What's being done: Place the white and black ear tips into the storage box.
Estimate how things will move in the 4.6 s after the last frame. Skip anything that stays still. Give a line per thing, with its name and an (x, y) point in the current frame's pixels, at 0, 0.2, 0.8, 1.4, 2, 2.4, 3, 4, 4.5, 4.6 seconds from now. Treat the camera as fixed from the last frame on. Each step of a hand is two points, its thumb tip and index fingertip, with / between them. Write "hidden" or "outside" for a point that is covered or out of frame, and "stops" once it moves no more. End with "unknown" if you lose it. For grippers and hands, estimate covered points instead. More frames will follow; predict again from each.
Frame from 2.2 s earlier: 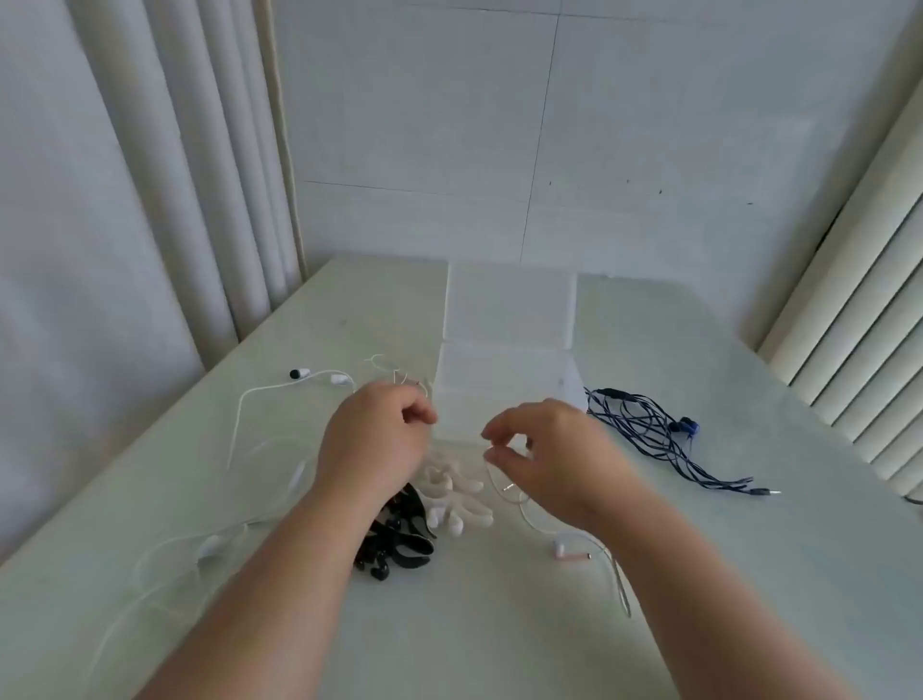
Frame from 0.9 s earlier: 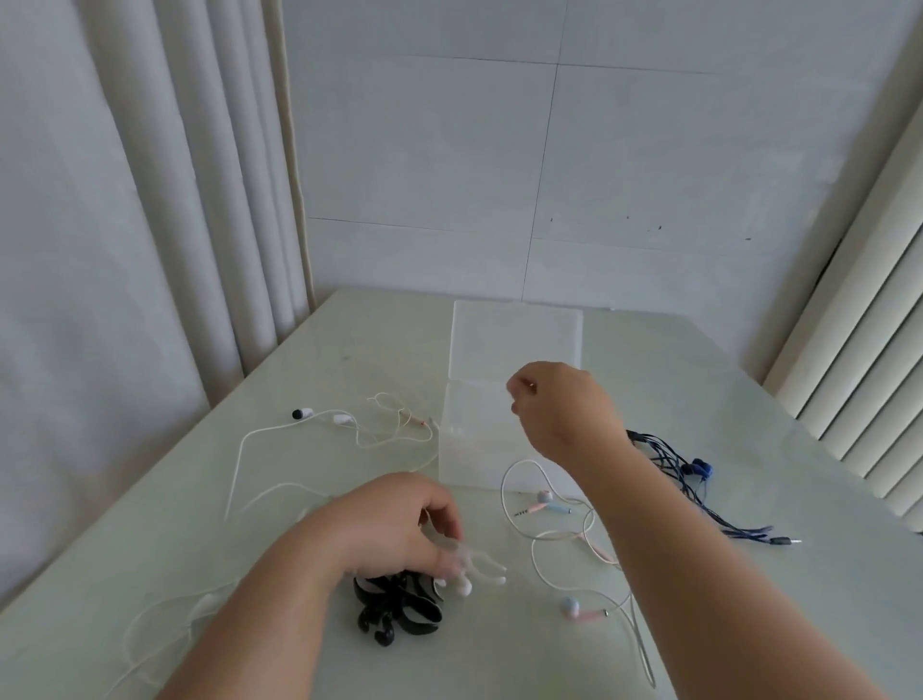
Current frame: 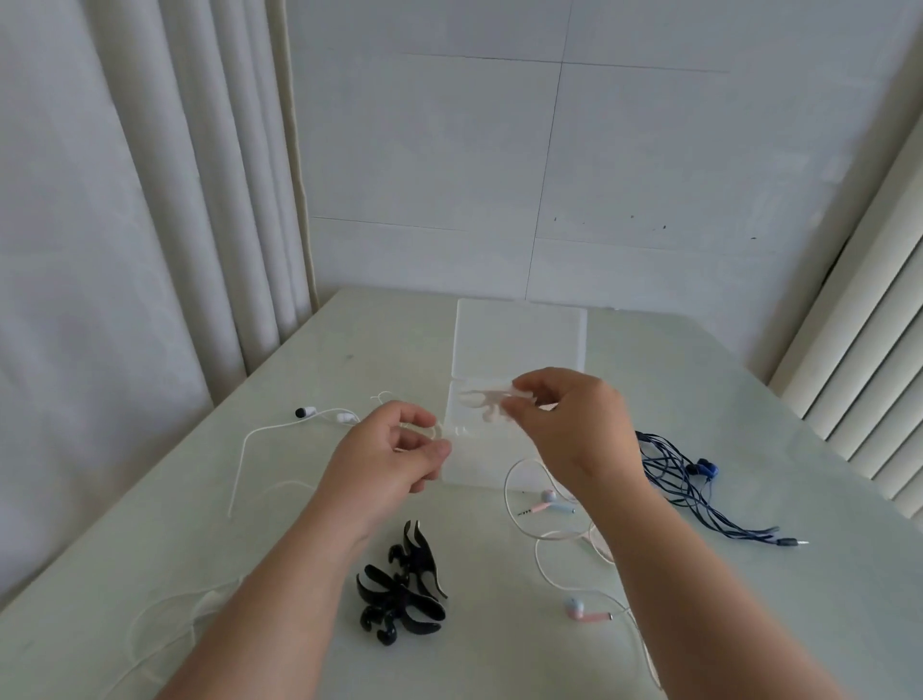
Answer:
white ear-hook tip: (490, 403) (493, 400) (503, 434) stops
black ear-hook tip: (417, 559) (417, 559) (417, 559) (456, 471) (486, 407) stops
black ear-hook tip: (398, 605) (398, 605) (398, 605) (398, 605) (398, 605) (398, 605) (398, 605) (444, 463) (494, 414) (478, 420)
left hand: (443, 444)/(436, 425) (444, 445)/(441, 445) (436, 522)/(405, 513) (418, 441)/(416, 447) (420, 422)/(427, 428) (406, 493)/(392, 490) (390, 561)/(409, 531) (401, 444)/(409, 440) (449, 444)/(461, 423) (439, 445)/(457, 421)
right hand: (510, 397)/(509, 388) (510, 390)/(514, 391) (514, 414)/(500, 421) (476, 452)/(481, 421) (512, 391)/(506, 369) (519, 424)/(504, 412) (527, 419)/(510, 416) (454, 468)/(455, 447) (516, 406)/(501, 396) (502, 416)/(474, 402)

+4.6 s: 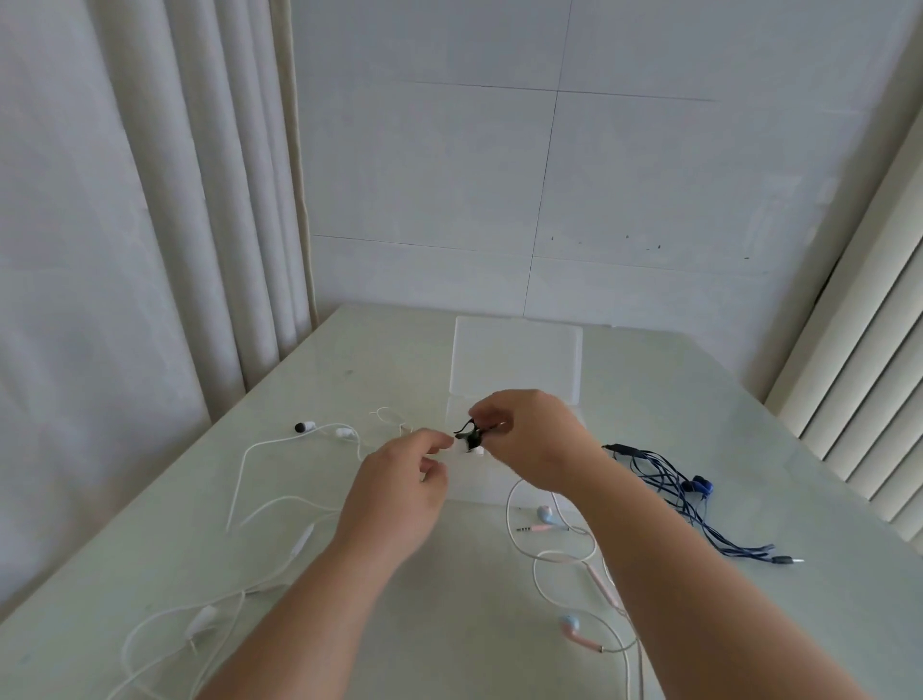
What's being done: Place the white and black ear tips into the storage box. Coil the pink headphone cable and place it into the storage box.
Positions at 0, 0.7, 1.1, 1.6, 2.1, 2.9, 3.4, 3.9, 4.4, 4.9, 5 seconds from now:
pink wired earphones: (565, 563) (565, 563) (565, 563) (565, 563) (642, 580) (634, 577) (626, 580) (604, 543) (577, 521) (578, 544) (576, 540)
left hand: (436, 462)/(454, 437) (422, 466)/(454, 441) (470, 500)/(489, 483) (528, 550)/(531, 549) (471, 467)/(476, 468) (478, 441)/(480, 457) (494, 457)/(488, 468) (476, 481)/(442, 497) (419, 414)/(434, 430) (396, 409)/(416, 423) (373, 412)/(394, 423)
right hand: (498, 433)/(471, 418) (492, 429)/(454, 436) (550, 426)/(517, 430) (583, 463)/(552, 471) (548, 473)/(533, 496) (543, 450)/(537, 467) (572, 411)/(564, 450) (725, 393)/(711, 405) (576, 430)/(578, 450) (535, 494)/(534, 509) (557, 493)/(556, 511)

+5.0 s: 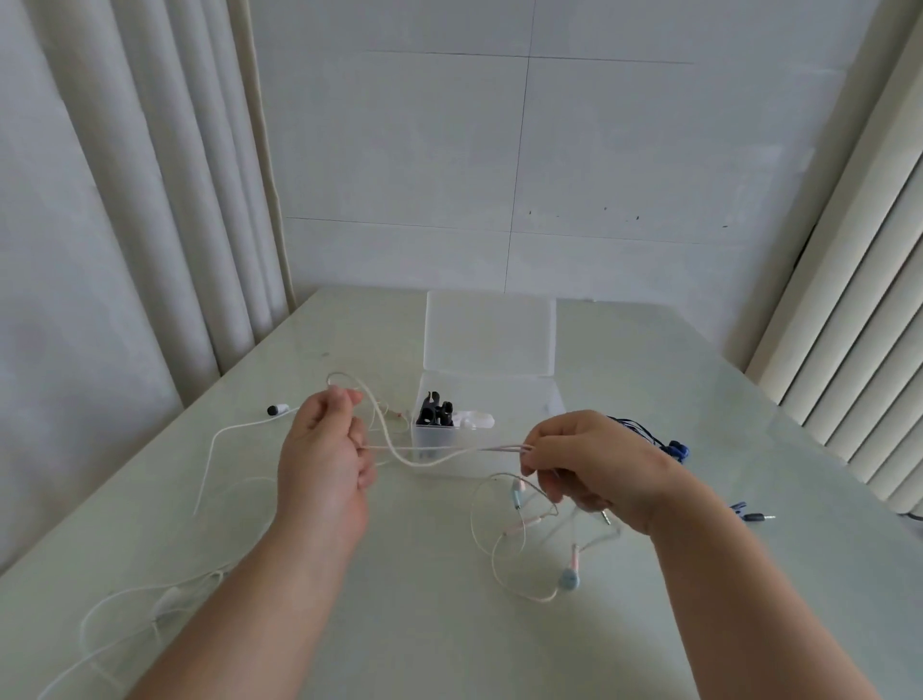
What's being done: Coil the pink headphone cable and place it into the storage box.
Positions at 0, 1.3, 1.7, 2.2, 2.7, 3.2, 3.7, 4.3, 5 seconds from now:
pink wired earphones: (512, 488) (512, 476) (507, 477) (501, 479) (497, 480) (497, 475) (491, 471) (487, 465) (495, 460)
left hand: (339, 388)/(361, 398) (468, 435)/(465, 458) (448, 425)/(450, 416) (429, 411)/(447, 421) (404, 391)/(388, 423) (391, 389)/(390, 405) (357, 383)/(360, 399) (379, 382)/(395, 391) (369, 378)/(379, 386)
right hand: (527, 460)/(524, 477) (526, 428)/(537, 435) (521, 423)/(515, 448) (538, 460)/(522, 452) (538, 451)/(540, 460) (550, 478)/(558, 466) (571, 445)/(533, 420) (538, 418)/(534, 427) (520, 430)/(517, 430)

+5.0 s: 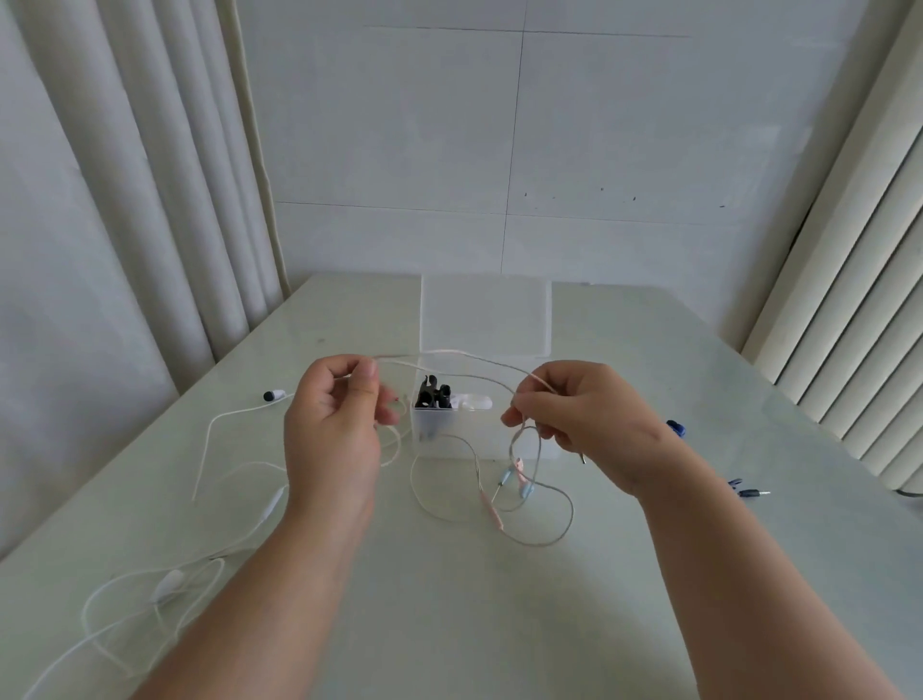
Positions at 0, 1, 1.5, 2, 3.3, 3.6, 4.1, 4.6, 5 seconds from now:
pink wired earphones: (493, 440) (488, 438) (502, 449) (504, 450) (496, 460) (508, 460) stops
left hand: (365, 360)/(375, 368) (354, 358)/(361, 370) (391, 407)/(396, 413) (454, 432)/(467, 425) (445, 394)/(451, 409) (458, 400)/(461, 415) (481, 435)/(480, 443) (496, 448)/(476, 448) (485, 455)/(501, 449)
right hand: (517, 410)/(514, 409) (539, 403)/(543, 414) (529, 433)/(545, 430) (520, 432)/(534, 436) (519, 435)/(532, 439) (525, 407)/(540, 411) (526, 388)/(539, 391) stops

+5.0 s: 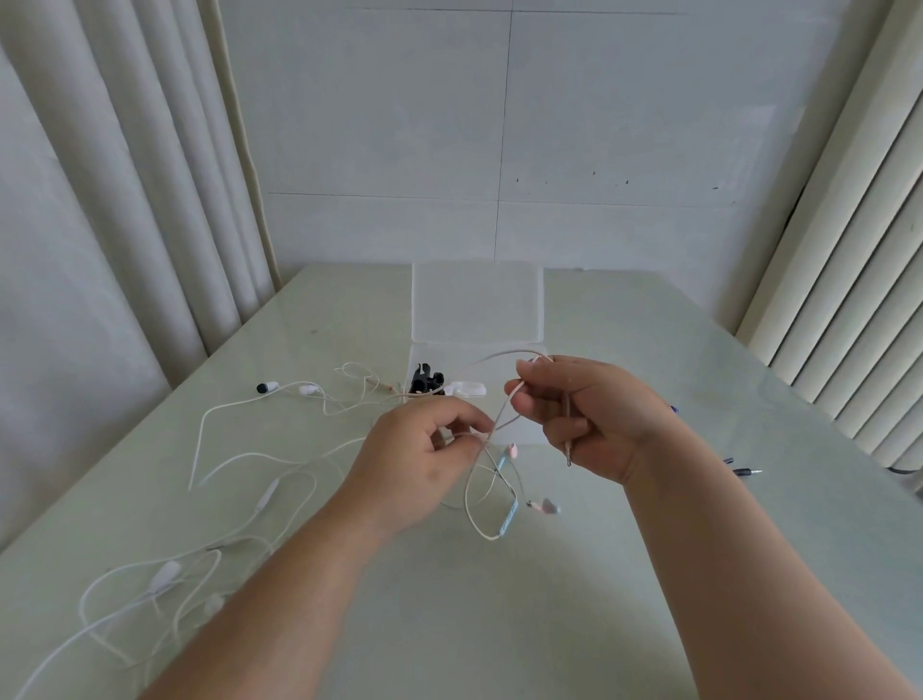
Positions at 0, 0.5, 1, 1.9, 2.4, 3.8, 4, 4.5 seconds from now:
pink wired earphones: (498, 440) (495, 436) (497, 475) (485, 466) (487, 450) stops
left hand: (478, 440)/(493, 434) (450, 464)/(487, 477) (474, 408)/(426, 357) (434, 381)/(425, 402) (437, 361)/(435, 378) (384, 340)/(387, 348) (368, 330)/(361, 357) (315, 323)/(311, 341)
right hand: (515, 373)/(526, 378) (543, 351)/(528, 360) (511, 376)/(495, 392) (526, 343)/(511, 377) (566, 333)/(544, 352) (552, 365)/(528, 373) (551, 370)/(536, 381) (537, 370)/(556, 405)

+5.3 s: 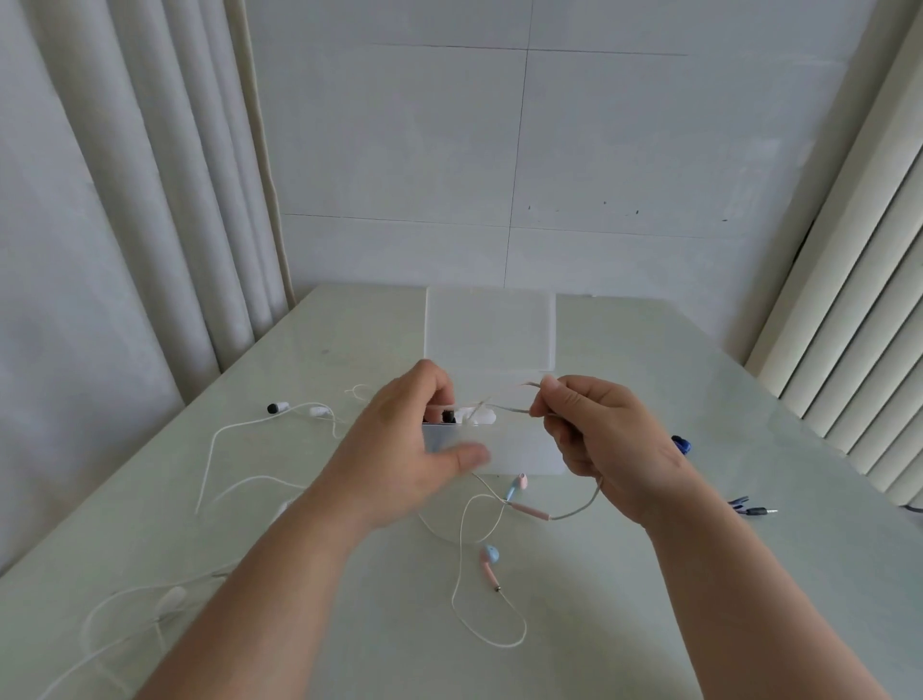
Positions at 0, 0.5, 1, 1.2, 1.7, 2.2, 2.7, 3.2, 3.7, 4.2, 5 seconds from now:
pink wired earphones: (500, 494) (499, 492) (500, 491) (501, 490) (497, 491) (513, 498) (501, 499) (503, 504) (495, 509) (513, 474) (517, 457)
left hand: (483, 453)/(449, 416) (479, 439)/(458, 441) (476, 436)/(448, 440) (467, 398)/(439, 423) (473, 452)/(441, 424) (416, 434)/(390, 433) (430, 427)/(446, 395) (506, 464)/(485, 374) (479, 409)/(488, 429) (421, 380)/(402, 400) (355, 363)/(334, 401)
right hand: (542, 379)/(533, 419) (546, 378)/(536, 416) (541, 382)/(537, 420) (544, 379)/(541, 420) (567, 374)/(578, 414) (574, 379)/(584, 417) (554, 370)/(560, 414) (556, 366)/(547, 407) (517, 382)/(519, 427) (553, 390)/(587, 426) (587, 376)/(606, 412)

